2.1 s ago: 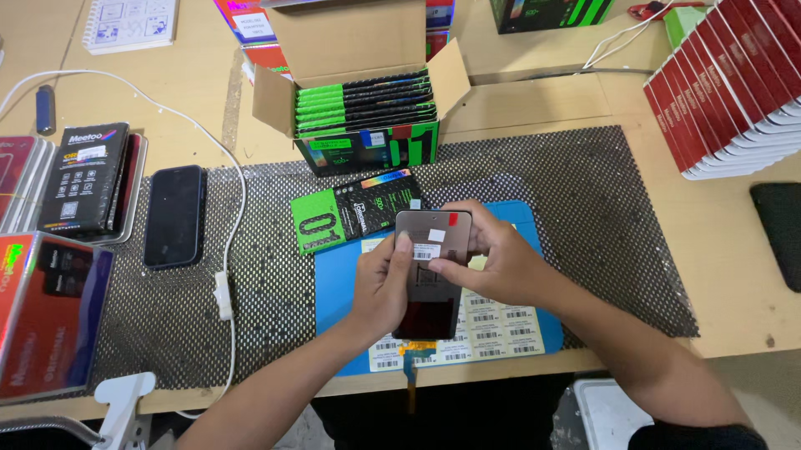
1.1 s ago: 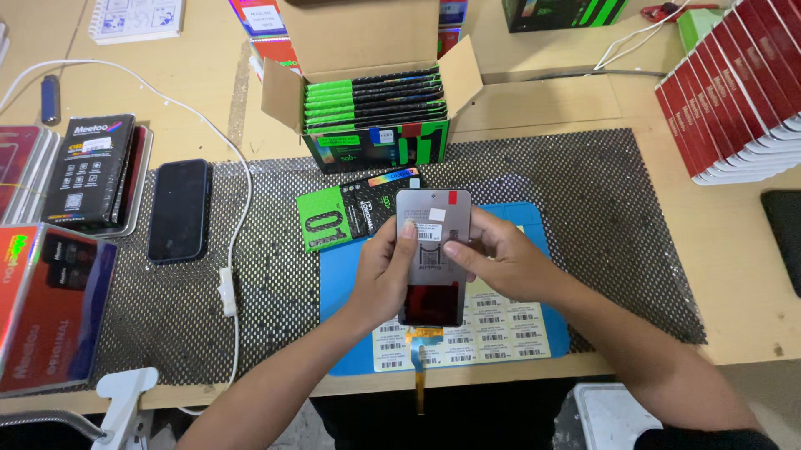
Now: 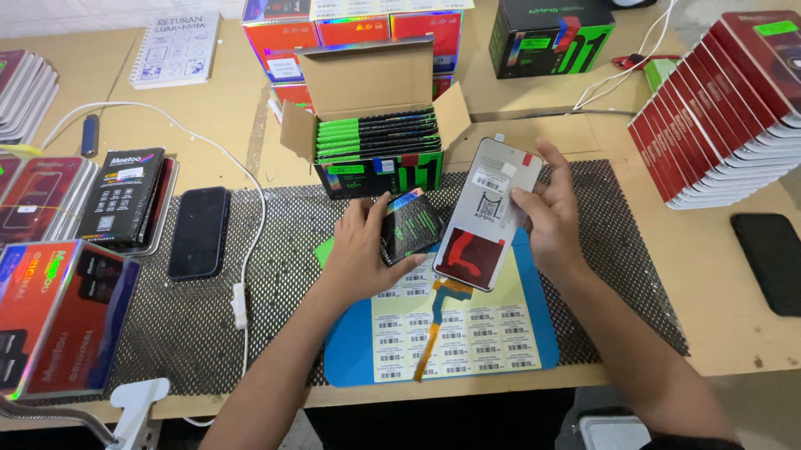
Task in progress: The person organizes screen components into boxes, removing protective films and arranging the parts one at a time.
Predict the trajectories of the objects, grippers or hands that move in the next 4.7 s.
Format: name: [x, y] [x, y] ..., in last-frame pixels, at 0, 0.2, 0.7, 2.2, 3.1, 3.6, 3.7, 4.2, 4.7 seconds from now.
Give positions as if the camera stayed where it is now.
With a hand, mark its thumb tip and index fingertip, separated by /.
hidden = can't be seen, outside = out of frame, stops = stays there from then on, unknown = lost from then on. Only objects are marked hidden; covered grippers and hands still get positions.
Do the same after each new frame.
phone screen with orange flex cable: [487, 214] [504, 192] [526, 163] hidden hidden hidden hidden hidden hidden
flat black and green screen sleeve: [389, 231] [396, 233] [405, 243] [399, 236] [387, 204] [387, 220] [385, 220] [329, 220] [433, 199]
black and green AiHPro box with red seal: [378, 153] [378, 153] [378, 153] [378, 153] [378, 153] [374, 152] [377, 155] [424, 221] [435, 239]
left hand: [424, 272]/[389, 202] [432, 273]/[400, 205] [444, 274]/[404, 203] [439, 264]/[395, 203] [361, 224]/[362, 215] [373, 239]/[369, 223] [369, 240]/[364, 225] [283, 252]/[267, 240] [433, 210]/[432, 187]
right hand: [518, 198]/[539, 150] [544, 187]/[572, 147] [574, 176]/[617, 144] [450, 253]/[454, 224] [463, 224]/[460, 197] [397, 179]/[419, 162] [401, 182]/[421, 166] [449, 249]/[471, 235] [446, 268]/[462, 240]

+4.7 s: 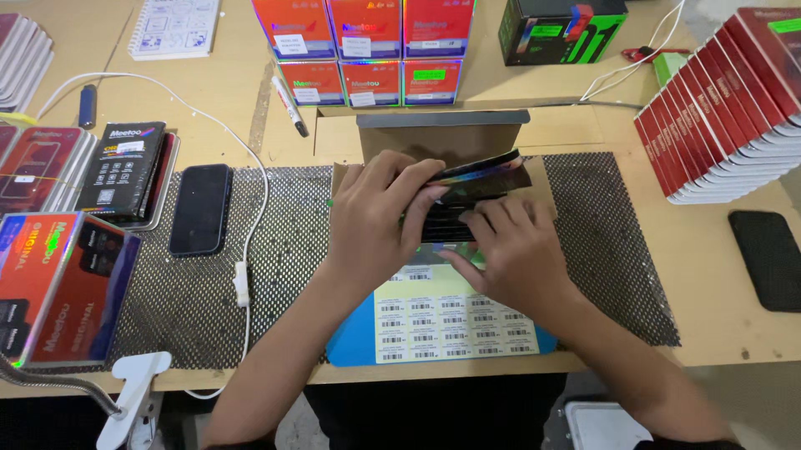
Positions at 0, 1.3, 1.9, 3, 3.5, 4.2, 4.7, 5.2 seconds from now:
flat black and green screen sleeve: [444, 181] [457, 201] hidden hidden hidden hidden hidden hidden
left hand: [443, 193]/[442, 170] [459, 219]/[461, 205] [436, 212]/[432, 223] [443, 258]/[434, 222] [341, 187]/[355, 170] [360, 209]/[386, 207] [414, 245]/[412, 223] [421, 255]/[409, 228]
right hand: [449, 253]/[467, 225] [501, 211]/[494, 206] [506, 214]/[490, 212] [488, 234]/[491, 210] [526, 198]/[519, 162] [532, 234]/[499, 224] [478, 238]/[484, 236] [481, 247]/[491, 245]

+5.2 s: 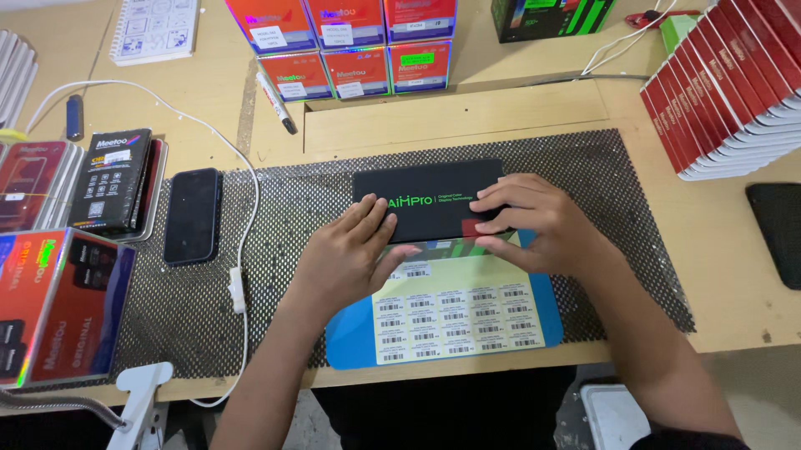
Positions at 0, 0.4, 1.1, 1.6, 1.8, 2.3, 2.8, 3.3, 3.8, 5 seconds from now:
black and green AiHPro box with red seal: [431, 209] [435, 209] [426, 213] [466, 206] [497, 155] [575, 61] [569, 42] [571, 55] stops
black and green AiHPro box with red and blue seals: [553, 16] [553, 16] [553, 16] [553, 16] [553, 16] [553, 16] [553, 16] [553, 16] outside [435, 171]
left hand: [414, 255]/[400, 227] [399, 268]/[394, 222] [375, 270]/[346, 220] [409, 240]/[373, 185] [439, 193]/[415, 151] [471, 206]/[465, 180] [474, 208]/[467, 183] [467, 222]/[455, 194] [452, 208]/[448, 208] [377, 260]/[325, 121]
right hand: [475, 243]/[486, 241] [480, 267]/[476, 188] [485, 289]/[476, 207] [506, 285]/[527, 214] [519, 237]/[560, 165] [570, 108]/[624, 68] [539, 93]/[603, 55] outside outside [469, 221]/[472, 110]

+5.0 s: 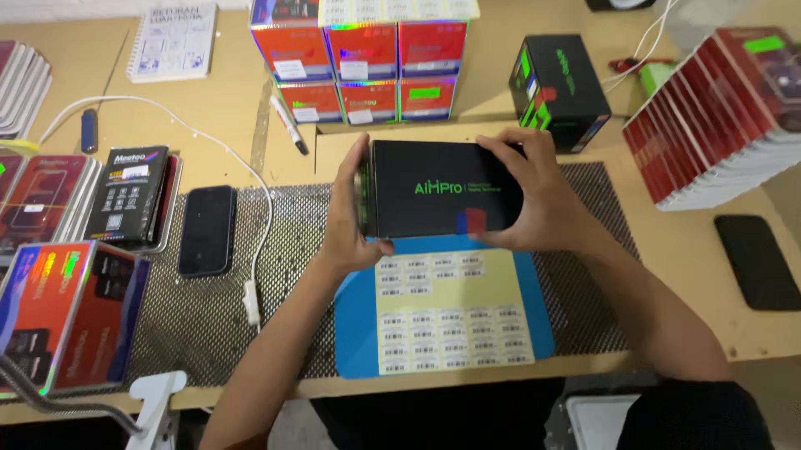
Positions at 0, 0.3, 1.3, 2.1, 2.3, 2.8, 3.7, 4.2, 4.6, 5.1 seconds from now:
black and green AiHPro box with red and blue seals: [441, 190] [433, 193] [431, 204] stops
left hand: [397, 274]/[351, 149] [383, 243]/[359, 171] [459, 231]/[434, 219] [459, 231]/[430, 218] [459, 232]/[434, 222] [443, 223]/[434, 220] [433, 225]/[432, 227] [434, 240]/[434, 242] [433, 243]/[439, 229] [438, 231]/[433, 223]
right hand: [475, 238]/[480, 143] [465, 242]/[459, 167] [460, 242]/[481, 175] [461, 242]/[482, 177] [461, 242]/[482, 177] [460, 242]/[481, 177] [459, 243]/[480, 178] [459, 240]/[477, 178] [461, 239]/[474, 180] [463, 222]/[452, 181]

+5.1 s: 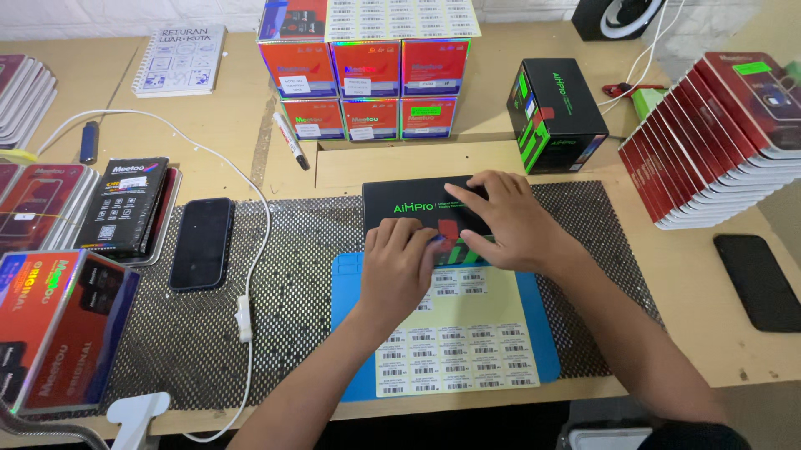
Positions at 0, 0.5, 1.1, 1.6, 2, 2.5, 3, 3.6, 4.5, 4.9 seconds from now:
left hand: [440, 248]/[435, 240] [428, 266]/[438, 249] [433, 256]/[435, 251] [429, 253]/[431, 261] [436, 254]/[430, 264] [442, 253]/[435, 254] [454, 265]/[434, 251] [447, 259]/[431, 230] [363, 245]/[368, 226] [369, 250]/[376, 231]
right hand: [464, 240]/[453, 200] [457, 233]/[441, 200] [446, 241]/[439, 213] [447, 241]/[447, 225] [445, 243]/[455, 212] [443, 117]/[457, 90] [428, 190]/[435, 162] [480, 172]/[475, 143] [504, 190]/[501, 183] [418, 280]/[412, 189]

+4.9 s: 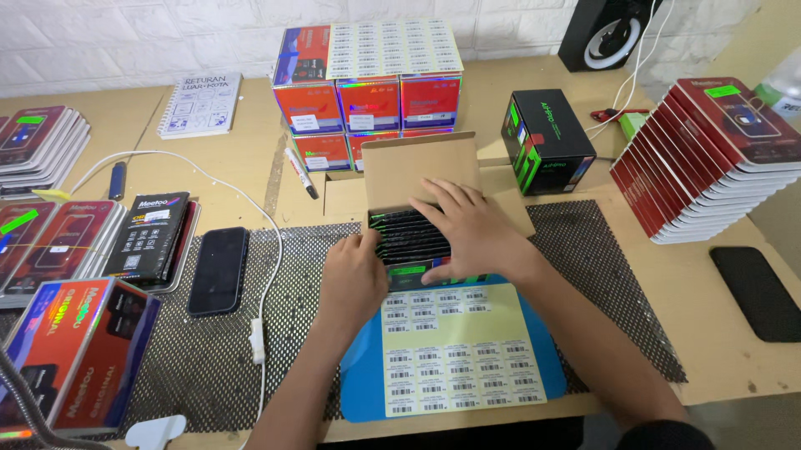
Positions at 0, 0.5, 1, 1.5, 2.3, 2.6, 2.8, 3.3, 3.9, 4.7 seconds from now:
black and green AiHPro box with red and blue seals: [434, 241] [429, 241] [428, 242] [429, 240] [468, 216] [537, 214] [521, 224] [476, 224] [466, 227] [463, 225]
left hand: [376, 268]/[382, 251] [377, 268]/[377, 253] [379, 266]/[375, 257] [351, 241]/[353, 242] [325, 246]/[357, 247] [470, 329]/[444, 250] [497, 364]/[434, 258] [478, 321]/[409, 246] [466, 309]/[396, 238] [461, 294]/[390, 236]
right hand: [422, 294]/[413, 210] [418, 289]/[409, 207] [419, 288]/[413, 211] [416, 289]/[408, 210] [464, 282]/[526, 197] [566, 256]/[534, 230] [572, 257]/[533, 225] [528, 238]/[478, 230] [534, 239]/[484, 226] [532, 240]/[476, 229]

